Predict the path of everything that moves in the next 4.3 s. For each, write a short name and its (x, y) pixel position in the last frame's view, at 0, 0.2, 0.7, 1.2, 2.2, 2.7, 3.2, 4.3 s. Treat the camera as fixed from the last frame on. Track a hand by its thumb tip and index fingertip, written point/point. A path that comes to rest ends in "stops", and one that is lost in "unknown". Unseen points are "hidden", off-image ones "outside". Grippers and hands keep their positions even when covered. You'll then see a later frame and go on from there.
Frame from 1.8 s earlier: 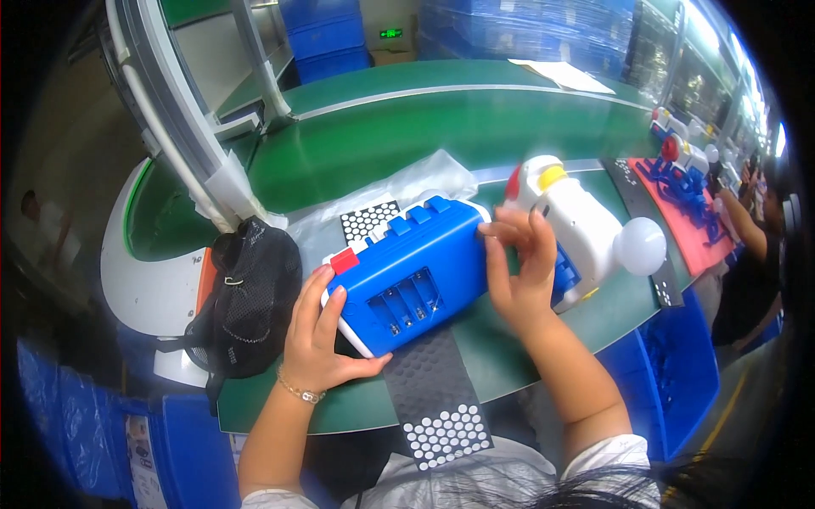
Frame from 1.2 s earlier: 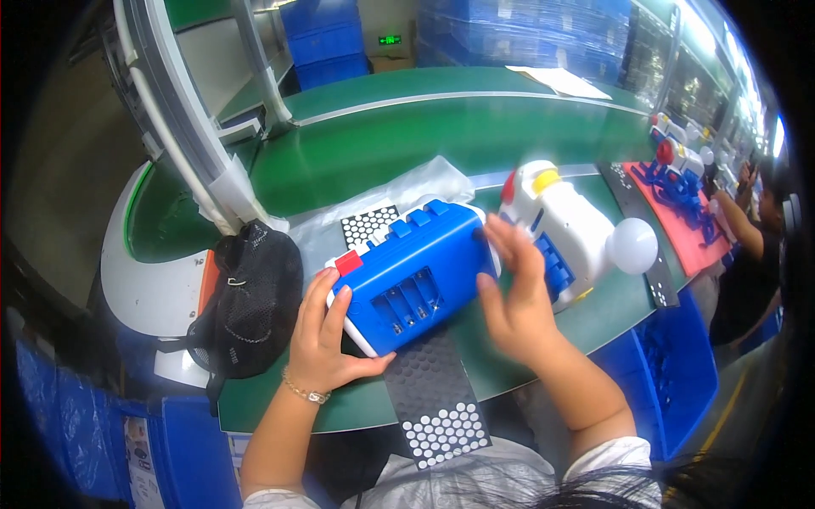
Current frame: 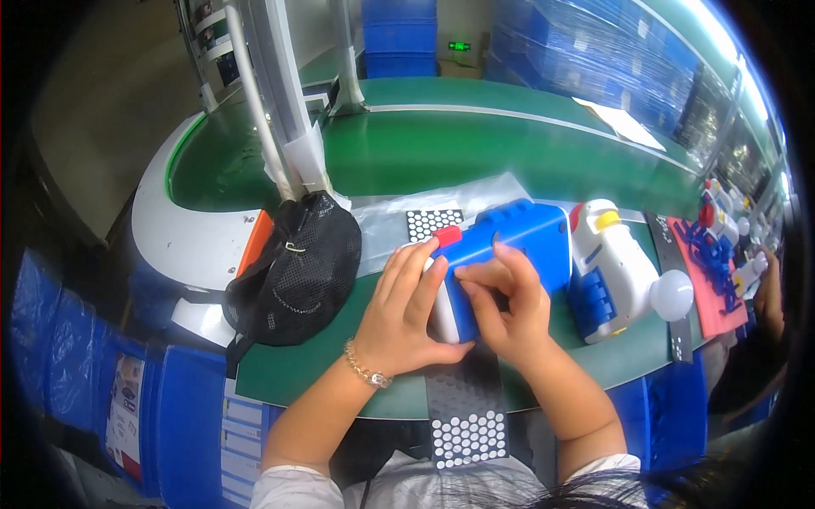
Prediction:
white and blue toy with bulb: (499, 265) (503, 261) (519, 255) (511, 250) (498, 257) (500, 260) (499, 260) (491, 257)
left hand: (464, 339)/(449, 254) (463, 339)/(451, 254) (473, 349)/(447, 236) (451, 324)/(426, 242) (467, 330)/(447, 250) (470, 331)/(456, 252) (469, 329)/(449, 249) (440, 318)/(411, 251)
right hand: (467, 288)/(491, 242) (482, 290)/(483, 261) (461, 313)/(466, 281) (434, 311)/(445, 274) (482, 328)/(484, 325) (483, 330)/(482, 325) (475, 351)/(478, 323) (444, 325)/(482, 280)

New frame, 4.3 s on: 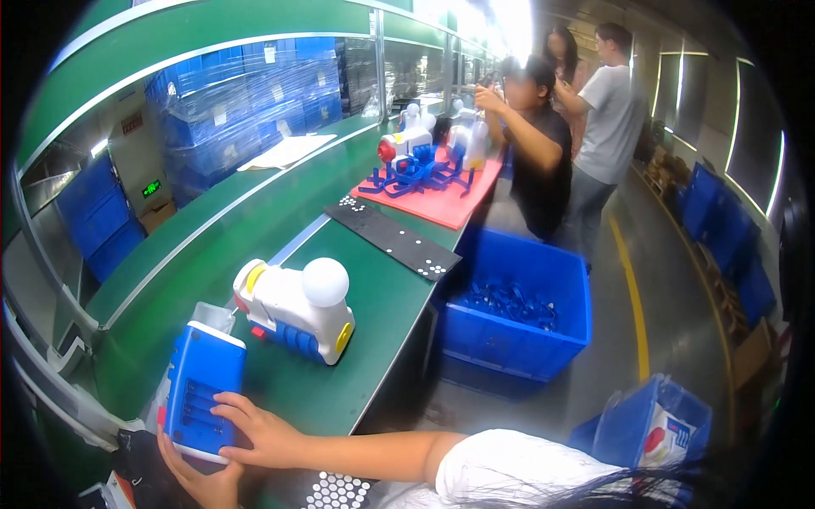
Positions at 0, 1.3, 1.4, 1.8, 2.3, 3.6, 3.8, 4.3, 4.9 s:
white and blue toy with bulb: (206, 389) (213, 390) (218, 391) (223, 391) (212, 400) (206, 397) stops
left hand: (228, 449)/(161, 432) (236, 445)/(181, 430) (238, 447)/(187, 429) (252, 454)/(200, 425) (247, 456)/(192, 428) (241, 455)/(176, 431) (241, 456)/(175, 432) unknown
right hand: (228, 453)/(215, 408) (237, 441)/(222, 408) (256, 443)/(236, 407) (337, 478)/(313, 466) (348, 463)/(333, 455) (251, 350)/(248, 349) (247, 351)/(243, 350) (250, 356)/(247, 352) (257, 376)/(242, 353)

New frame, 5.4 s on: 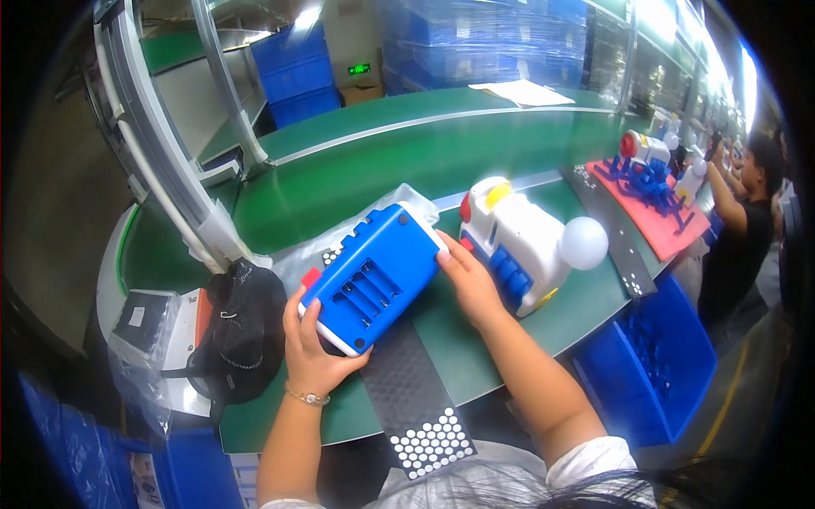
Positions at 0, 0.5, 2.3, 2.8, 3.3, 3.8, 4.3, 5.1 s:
white and blue toy with bulb: (373, 276) (367, 296) (313, 287) (329, 289) (344, 215) (383, 147) (390, 150) (613, 140)
left hand: (363, 347)/(318, 300) (353, 353)/(328, 311) (341, 345)/(279, 274) (341, 334)/(291, 278) (363, 331)/(318, 280) (372, 342)/(352, 308) unknown
right hand: (440, 253)/(433, 236) (462, 232)/(428, 249) (422, 270)/(407, 251) (423, 271)/(416, 254) (384, 218)/(411, 191) (394, 162)/(440, 148) (398, 173)/(441, 156) (447, 292)/(446, 285)

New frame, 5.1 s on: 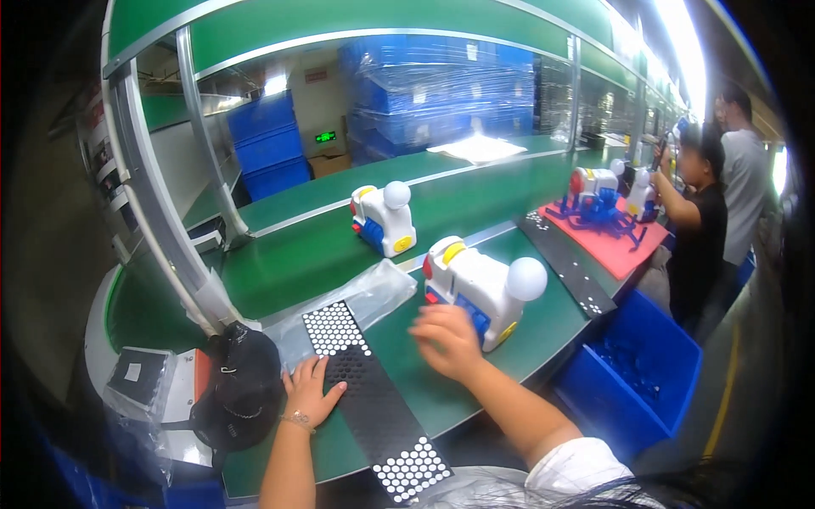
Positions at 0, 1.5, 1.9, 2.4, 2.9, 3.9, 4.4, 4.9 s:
white and blue toy with bulb: (476, 290) (472, 288) (471, 287) (472, 286) (475, 288) (370, 351) stops
left hand: (344, 388)/(324, 360) (331, 386)/(315, 356) (327, 384)/(312, 354) unknown
right hand: (420, 338)/(418, 331) (470, 321)/(518, 290) (468, 319)/(516, 287) (469, 320)/(517, 289) (476, 317)/(519, 289) (420, 305)/(392, 327) (416, 297)/(381, 311) (414, 302)/(383, 316)

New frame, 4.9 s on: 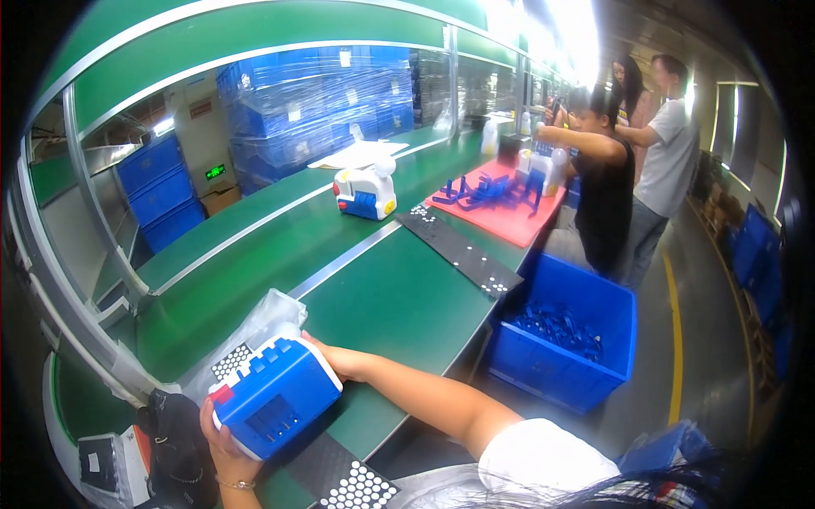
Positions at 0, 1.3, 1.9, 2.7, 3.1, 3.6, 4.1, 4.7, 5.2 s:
left hand: (260, 430)/(221, 425) (246, 431)/(208, 396) (265, 440)/(203, 397) (278, 441)/(207, 413) stops
right hand: (302, 332)/(280, 352) (299, 335)/(281, 363) (348, 471)/(328, 451) (375, 476)/(361, 466) (366, 470)/(357, 464) (373, 470)/(368, 466) (373, 465)/(355, 450) (375, 464)/(358, 453) (371, 470)/(350, 455)

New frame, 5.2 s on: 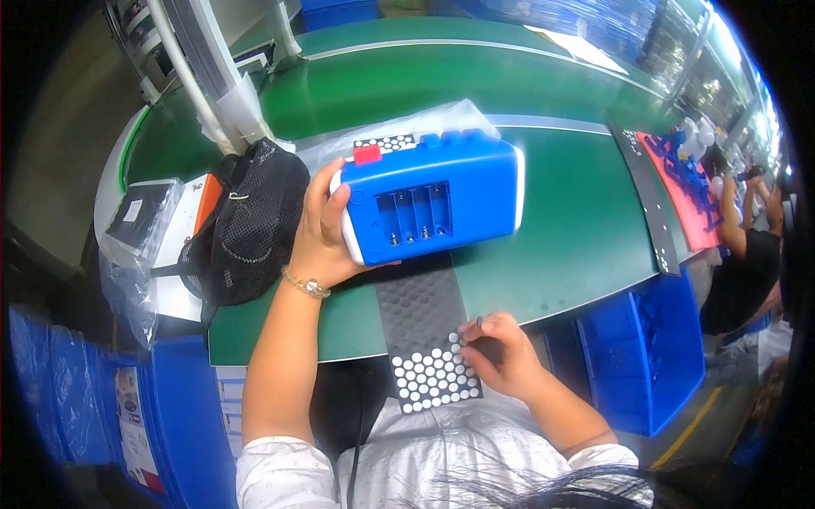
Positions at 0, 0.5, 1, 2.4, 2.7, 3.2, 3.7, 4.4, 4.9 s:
white and blue toy with bulb: (430, 197) (430, 198) (428, 197) (446, 204) (436, 195) (440, 194) stops
left hand: (392, 258)/(351, 184) (392, 255)/(352, 185) (391, 259)/(348, 186) (395, 252)/(369, 197) (394, 257)/(355, 191) (399, 258)/(360, 189) (401, 265)/(364, 191) (404, 245)/(370, 183) (408, 249)/(372, 180)
right hand: (467, 351)/(476, 326) (453, 351)/(449, 346) (450, 364)/(435, 358) (548, 207)/(601, 156) (526, 185)/(581, 128) (526, 178)/(578, 122) (528, 198)/(549, 164) (401, 209)/(404, 140) (403, 208)/(397, 152)

